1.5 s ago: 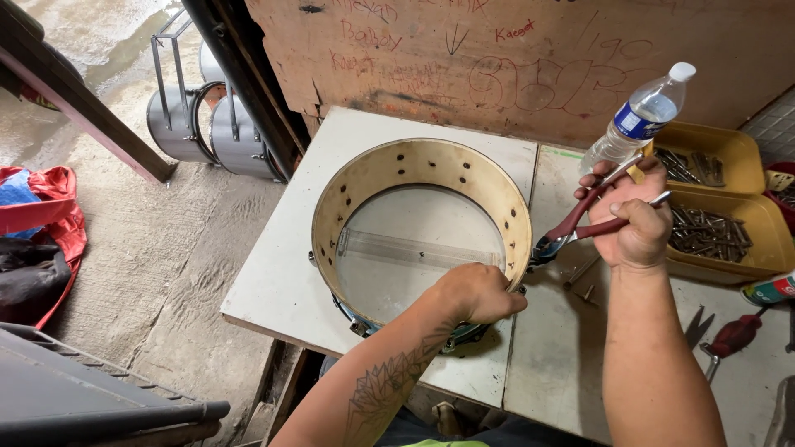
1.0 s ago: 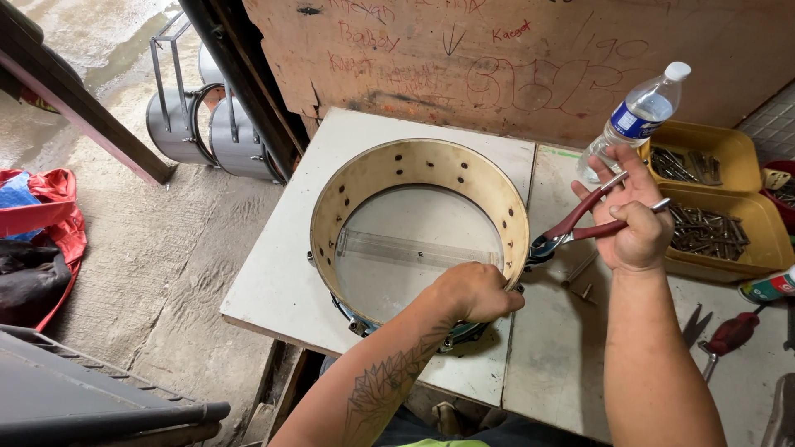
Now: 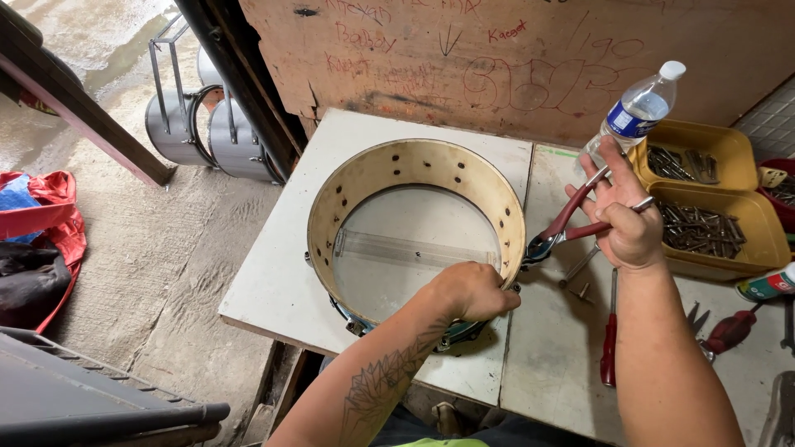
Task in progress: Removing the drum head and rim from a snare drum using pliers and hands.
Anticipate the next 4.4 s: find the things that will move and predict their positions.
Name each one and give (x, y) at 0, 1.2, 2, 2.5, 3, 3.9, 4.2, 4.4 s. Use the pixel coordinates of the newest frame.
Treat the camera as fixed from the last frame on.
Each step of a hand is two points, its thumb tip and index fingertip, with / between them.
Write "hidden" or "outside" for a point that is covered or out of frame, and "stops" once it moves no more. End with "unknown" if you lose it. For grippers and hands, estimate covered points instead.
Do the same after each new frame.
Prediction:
right hand: (604, 213)/(601, 144) (597, 218)/(599, 142) (599, 221)/(591, 169) (590, 226)/(588, 172) (599, 223)/(601, 164) (599, 217)/(611, 170) (600, 215)/(623, 169) (595, 222)/(593, 160)

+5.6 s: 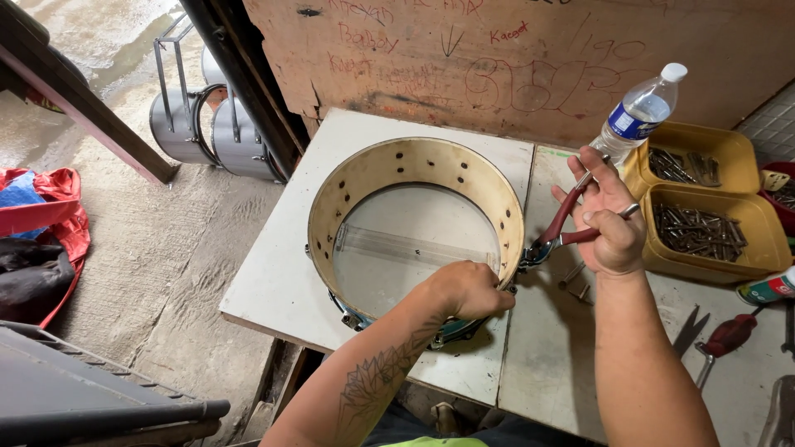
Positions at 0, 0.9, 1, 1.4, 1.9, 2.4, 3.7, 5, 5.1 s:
right hand: (590, 218)/(584, 154) (593, 212)/(607, 188) (592, 224)/(591, 169) (589, 203)/(604, 189) (598, 219)/(607, 197) (587, 228)/(577, 169) (592, 213)/(600, 198) (586, 213)/(600, 209) (597, 208)/(611, 210)

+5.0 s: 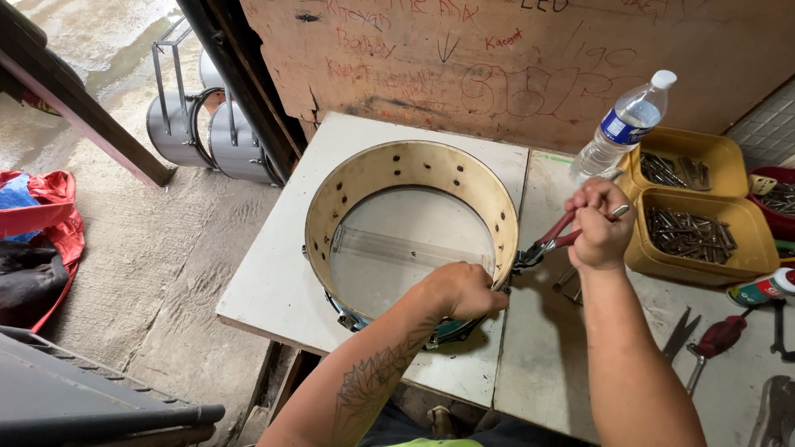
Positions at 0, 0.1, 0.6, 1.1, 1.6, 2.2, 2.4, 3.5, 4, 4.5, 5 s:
right hand: (579, 217)/(593, 213) (590, 212)/(603, 214) (565, 223)/(575, 213) (567, 227)/(569, 211) (578, 224)/(588, 200) (574, 224)/(579, 147) (570, 228)/(570, 154) (575, 217)/(592, 213) (568, 223)/(583, 213) (559, 227)/(564, 212) (571, 214)/(584, 212)

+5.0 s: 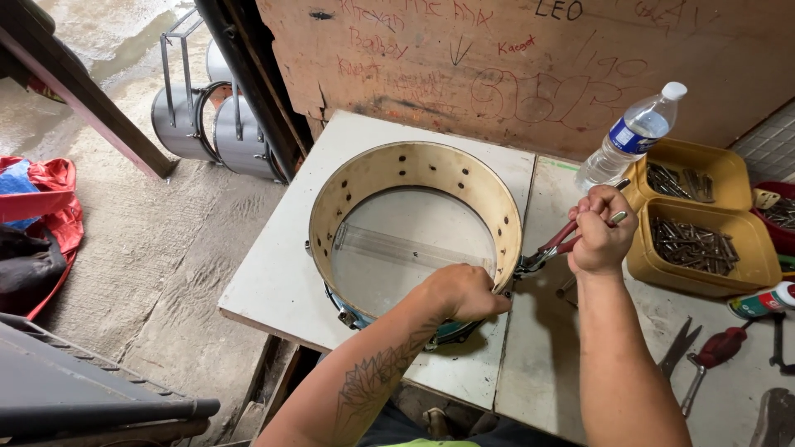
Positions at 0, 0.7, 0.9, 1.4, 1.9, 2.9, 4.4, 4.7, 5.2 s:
blue snare drum: (415, 242) (414, 243) (414, 242) (414, 241) (414, 242) (409, 246) (406, 240) (414, 206) (369, 191)
red-handled pliers: (558, 243) (556, 235) (554, 234) (555, 236) (557, 240) (556, 241) (594, 373) (621, 378) (632, 378)
left hand: (509, 312)/(487, 315) (506, 311)/(484, 313) (508, 307)/(486, 315) (505, 302)/(487, 321) (507, 310)/(486, 315) (507, 310)/(486, 312) (491, 284)/(471, 297) (419, 157)/(407, 188) (293, 164)/(289, 223)
right hand: (581, 219)/(593, 217) (579, 230)/(577, 160) (577, 229)/(571, 159) (583, 224)/(592, 203) (580, 216)/(601, 205) (580, 216)/(600, 203) (517, 366)/(526, 355) (501, 369)/(526, 369) (531, 348)/(539, 351)

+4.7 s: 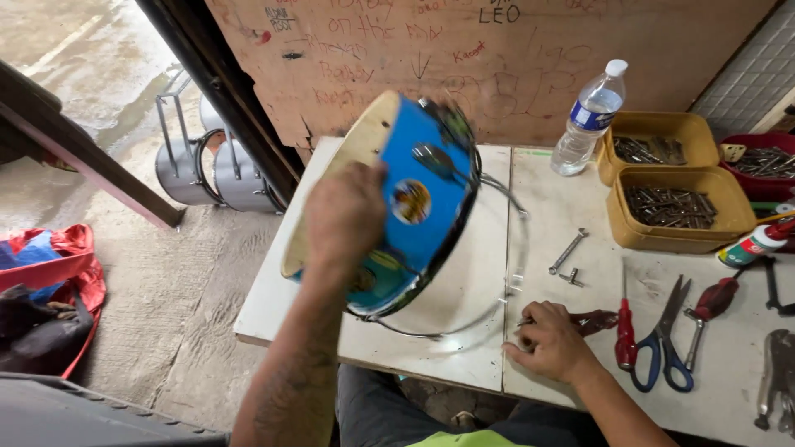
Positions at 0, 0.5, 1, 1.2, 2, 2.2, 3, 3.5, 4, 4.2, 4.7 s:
blue snare drum: (388, 205) (345, 197) (363, 229) (383, 243) (433, 276) (435, 279) (432, 273) (429, 260) (431, 247) stops
left hand: (383, 161)/(380, 190) (275, 184)/(278, 234) (265, 259)/(290, 268) (263, 271)/(289, 284) (306, 281)/(317, 319) (309, 278)/(321, 317) (303, 276)/(317, 313) (310, 273)/(331, 304) (320, 269)/(351, 268) (324, 271)/(357, 279) (322, 271)/(355, 279)
right hand: (506, 351)/(530, 348) (533, 328)/(542, 330) (498, 287)/(485, 292) (509, 279)/(487, 294) (496, 322)/(509, 271) (475, 339)/(499, 282) (491, 369)/(499, 336) (493, 365)/(504, 326) (517, 320)/(539, 276) (546, 326)/(556, 273) (564, 326)/(626, 294)

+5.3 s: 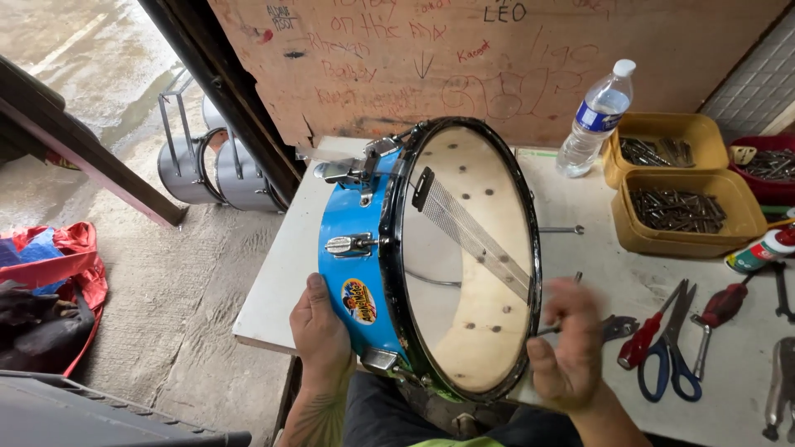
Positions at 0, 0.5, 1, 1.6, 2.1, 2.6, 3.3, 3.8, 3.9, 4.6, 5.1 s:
blue snare drum: (430, 257) (432, 252) (517, 265) (512, 260) (443, 257) (428, 315) (451, 257) (452, 247) stops
metal drum rim: (437, 258) (437, 258) (437, 258) (370, 219) (317, 217) (319, 205) stops
left hand: (312, 279)/(345, 287) (337, 288)/(355, 312) (407, 273)/(415, 264) (359, 280)/(359, 284) (301, 280)/(307, 279) (318, 321)/(317, 332) (351, 287)/(368, 284) (378, 344)/(357, 321) (410, 368)/(404, 359) (450, 387)/(447, 359) (448, 382)/(421, 347)
right hand: (537, 340)/(550, 290) (462, 440)/(476, 344) (583, 356)/(618, 337) (589, 331)/(609, 321) (522, 317)/(540, 284) (512, 386)/(504, 371) (549, 309)/(539, 296) (538, 339)/(547, 321) (508, 381)/(516, 373) (456, 378)/(452, 357) (460, 383)/(488, 347)

